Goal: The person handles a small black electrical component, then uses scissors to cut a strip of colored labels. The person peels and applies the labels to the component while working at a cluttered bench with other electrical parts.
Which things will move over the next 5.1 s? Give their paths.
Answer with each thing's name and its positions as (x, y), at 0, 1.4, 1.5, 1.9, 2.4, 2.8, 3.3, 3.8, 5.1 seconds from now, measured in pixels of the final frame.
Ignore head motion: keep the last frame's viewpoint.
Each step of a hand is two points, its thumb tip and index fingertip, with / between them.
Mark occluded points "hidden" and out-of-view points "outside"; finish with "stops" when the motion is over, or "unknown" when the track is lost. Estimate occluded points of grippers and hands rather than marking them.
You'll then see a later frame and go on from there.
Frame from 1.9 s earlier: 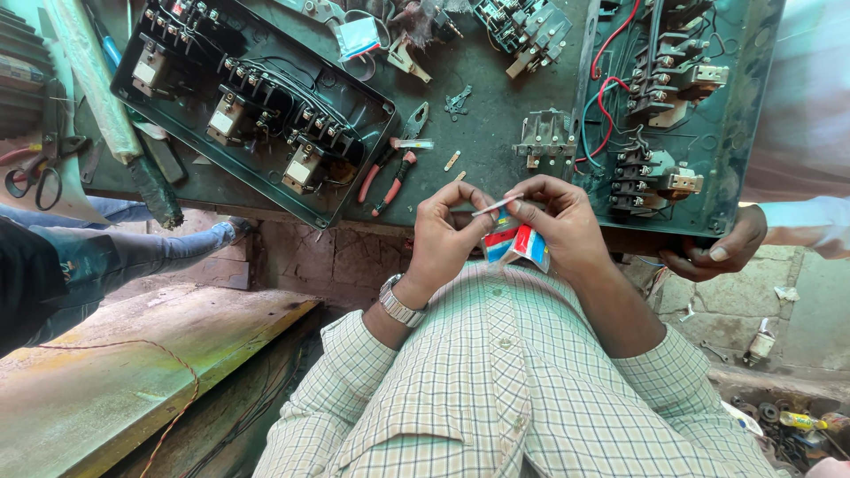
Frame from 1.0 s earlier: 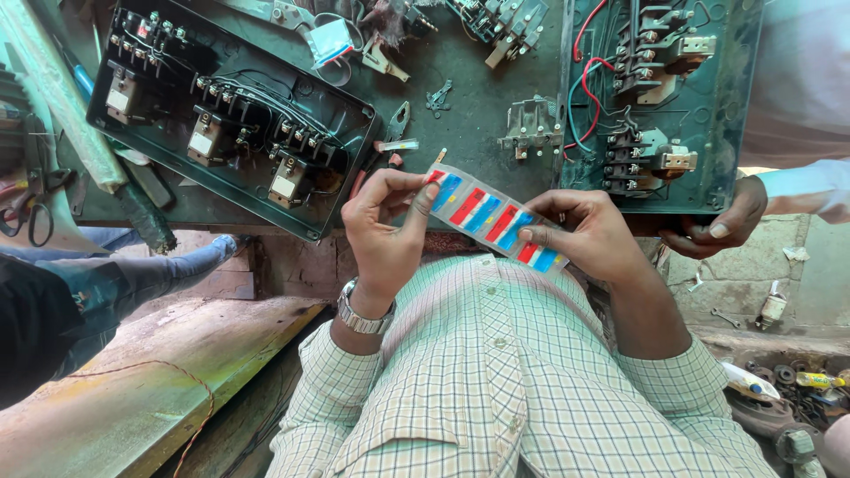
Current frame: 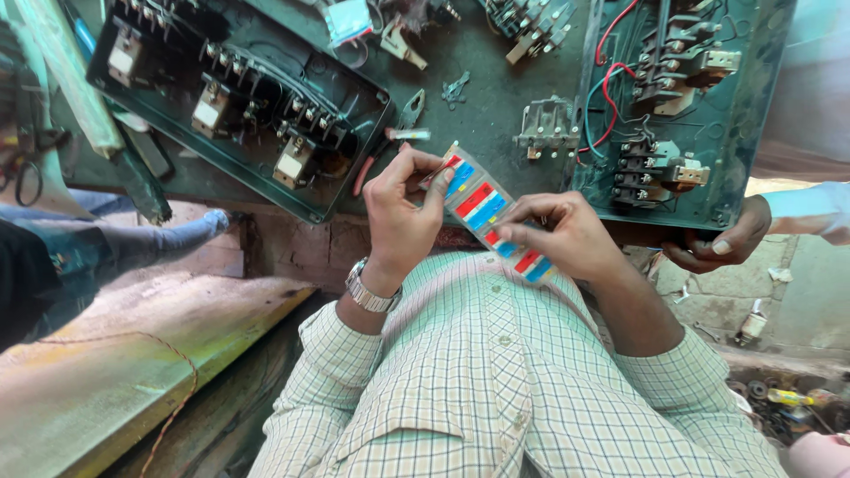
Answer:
strip of clear packets with red, white and blue labels: (491, 216) (474, 208) (476, 209) (468, 196) (473, 204) (489, 209) (488, 222) (494, 213) (494, 209)
left hand: (447, 170)/(441, 168) (434, 166)/(429, 165) (432, 163)/(428, 162) (421, 151)/(414, 149) (403, 183)/(423, 159) (434, 200)/(443, 179) (472, 228)/(467, 218) (486, 218)/(480, 210) (498, 209)/(490, 209)
right hand: (503, 239)/(495, 227) (502, 222)/(506, 202) (506, 225)/(506, 201) (511, 226)/(497, 213) (514, 221)/(518, 193) (518, 210)/(520, 194) (511, 221)/(515, 209) (507, 214)/(496, 191) (511, 198)/(518, 196)

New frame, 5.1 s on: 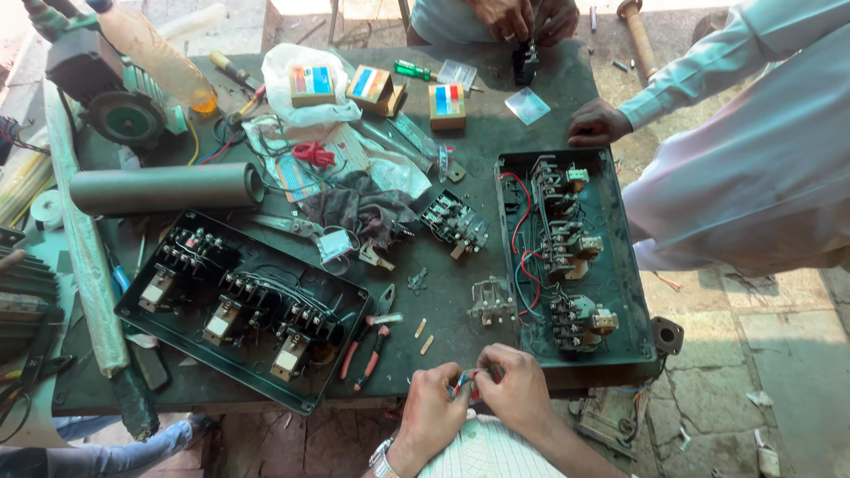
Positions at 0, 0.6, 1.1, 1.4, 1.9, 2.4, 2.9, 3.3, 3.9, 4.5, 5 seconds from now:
strip of clear packets with red, white and blue labels: (467, 384) (468, 380) (466, 383) (467, 387) (470, 377) (469, 380) (474, 381) (466, 380) (458, 379) (448, 378) (451, 378)
left hand: (471, 383)/(465, 384) (441, 378)/(431, 350) (435, 371)/(425, 362) (439, 373)/(428, 377) (439, 375)/(441, 369) (441, 380)/(439, 376) (443, 390)/(446, 378) (442, 388)/(441, 376) (449, 396)/(447, 380) (427, 383)/(425, 371) (445, 395)/(434, 385)
right hand: (480, 371)/(485, 369) (485, 384)/(486, 373) (477, 386)/(478, 376) (472, 386)/(475, 378) (479, 377)/(481, 369) (476, 382)/(478, 372) (478, 383)/(474, 362) (469, 380)/(470, 369) (458, 378)/(462, 374) (448, 384)/(450, 367) (453, 375)/(459, 354)

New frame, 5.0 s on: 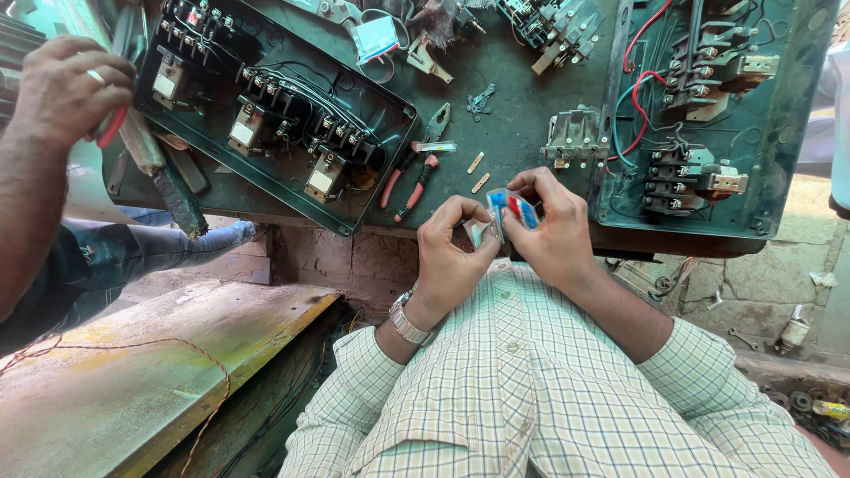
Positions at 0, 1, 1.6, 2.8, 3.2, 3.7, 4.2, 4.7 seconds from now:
strip of clear packets with red, white and blue labels: (502, 214) (513, 214) (501, 221) (508, 225) (512, 214) (507, 217) (520, 220) (537, 220)
left hand: (492, 232)/(481, 219) (486, 235)/(471, 224) (488, 232)/(472, 224) (496, 241)/(479, 231) (500, 227)/(485, 217) (505, 221)/(489, 212) (506, 226)/(494, 216) (513, 232)/(503, 219)
right hand: (505, 210)/(517, 187) (530, 200)/(540, 188) (531, 219)/(514, 195) (542, 224)/(519, 202) (536, 213)/(534, 191) (528, 215)/(539, 197) (557, 213)/(559, 208) (580, 193)/(571, 188)

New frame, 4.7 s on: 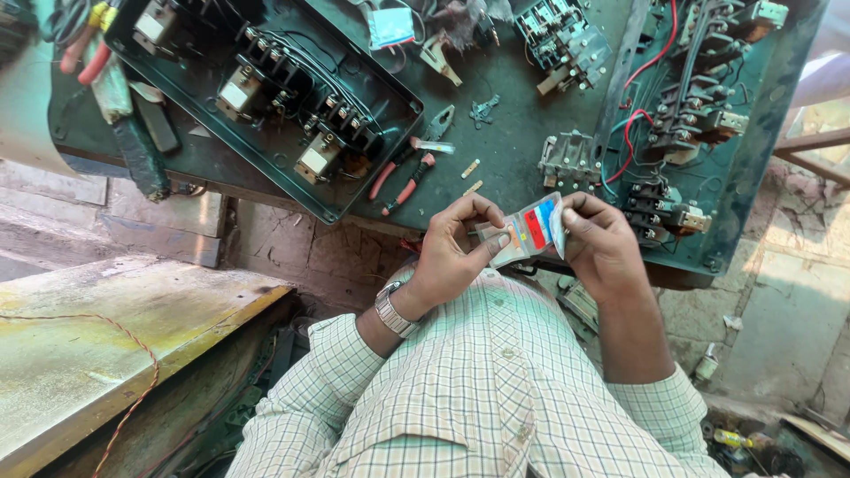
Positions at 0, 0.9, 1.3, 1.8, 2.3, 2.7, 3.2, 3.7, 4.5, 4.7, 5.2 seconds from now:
strip of clear packets with red, white and blue labels: (529, 230) (538, 212) (539, 229) stops
left hand: (506, 238)/(498, 224) (501, 231)/(490, 219) (500, 237)/(495, 207) (501, 236)/(495, 214) (500, 237)/(498, 217) (502, 238)/(499, 219) (505, 236)/(506, 214) (516, 235)/(515, 217) (512, 233)/(507, 215) (514, 237)/(511, 219) (509, 233)/(502, 216)
right hand: (570, 211)/(561, 205) (555, 217)/(552, 209) (568, 228)/(562, 224) (562, 233)/(573, 218) (550, 249)/(552, 221) (542, 249)/(550, 226) (540, 252)/(548, 237) (550, 241)/(545, 241) (553, 232)/(550, 220) (548, 232)/(551, 225) (543, 241)/(540, 231)

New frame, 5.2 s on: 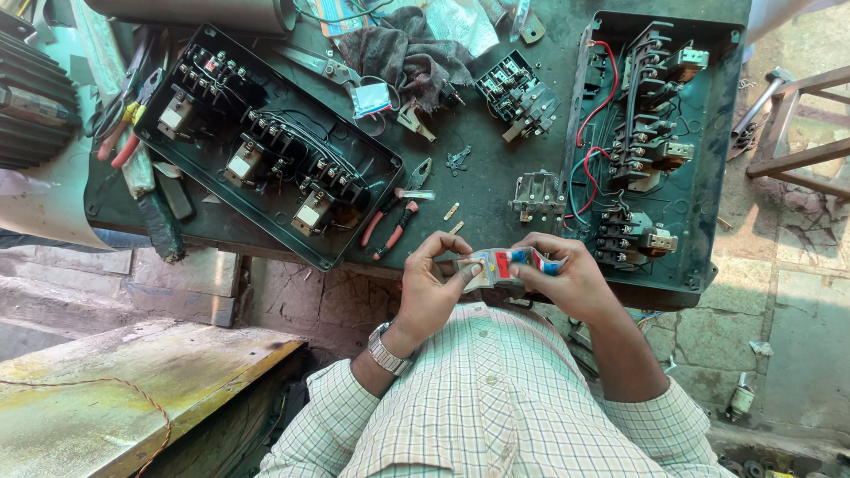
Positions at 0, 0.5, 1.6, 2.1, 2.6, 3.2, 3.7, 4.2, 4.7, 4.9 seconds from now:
strip of clear packets with red, white and blue labels: (503, 266) (502, 260) (502, 253) (495, 244) (509, 246) (516, 254) (509, 248) (512, 251) stops
right hand: (511, 272)/(508, 263) (507, 277)/(506, 263) (519, 248)/(527, 241) (533, 254)/(527, 236) (528, 250)/(536, 220) (544, 238)/(557, 238) (543, 233)/(546, 224) (540, 249)/(538, 233) (543, 242)/(535, 220) (543, 250)/(542, 215)

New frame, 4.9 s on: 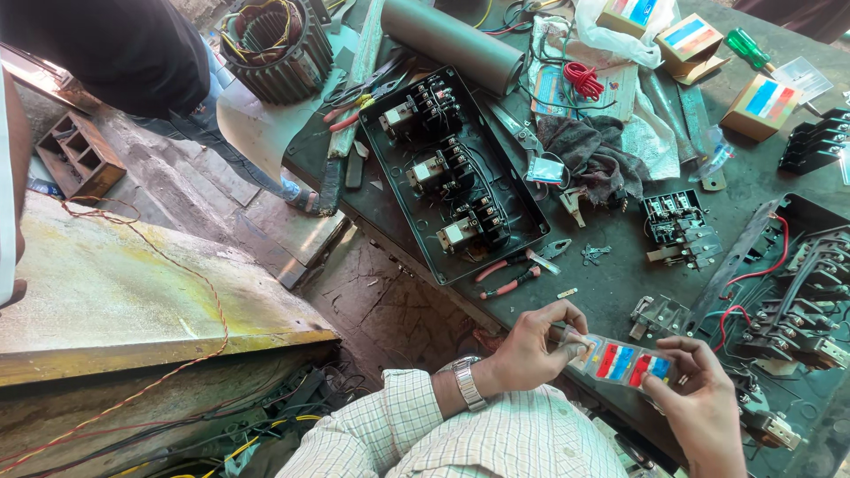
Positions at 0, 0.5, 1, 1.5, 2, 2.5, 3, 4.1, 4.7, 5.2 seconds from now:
strip of clear packets with red, white and blue labels: (622, 364) (614, 374) (617, 372) (617, 367) (615, 366) (616, 357) (599, 357) (584, 347) (527, 318) (475, 249)
left hand: (580, 348)/(579, 332) (577, 351)/(577, 338) (576, 351)/(575, 335) (583, 350)/(582, 334) (585, 348)/(582, 334) (584, 347)/(582, 332) (583, 353)/(577, 332) (571, 341)/(569, 327) (531, 318)/(543, 308) (480, 240)/(491, 244)
right hand: (645, 377)/(658, 346) (636, 390)/(653, 374) (633, 391)/(652, 364) (629, 387)/(642, 368) (636, 385)/(637, 380) (654, 376)/(660, 372) (618, 372)/(623, 365) (580, 378)/(599, 357) (563, 345)/(564, 336) (599, 361)/(603, 355)

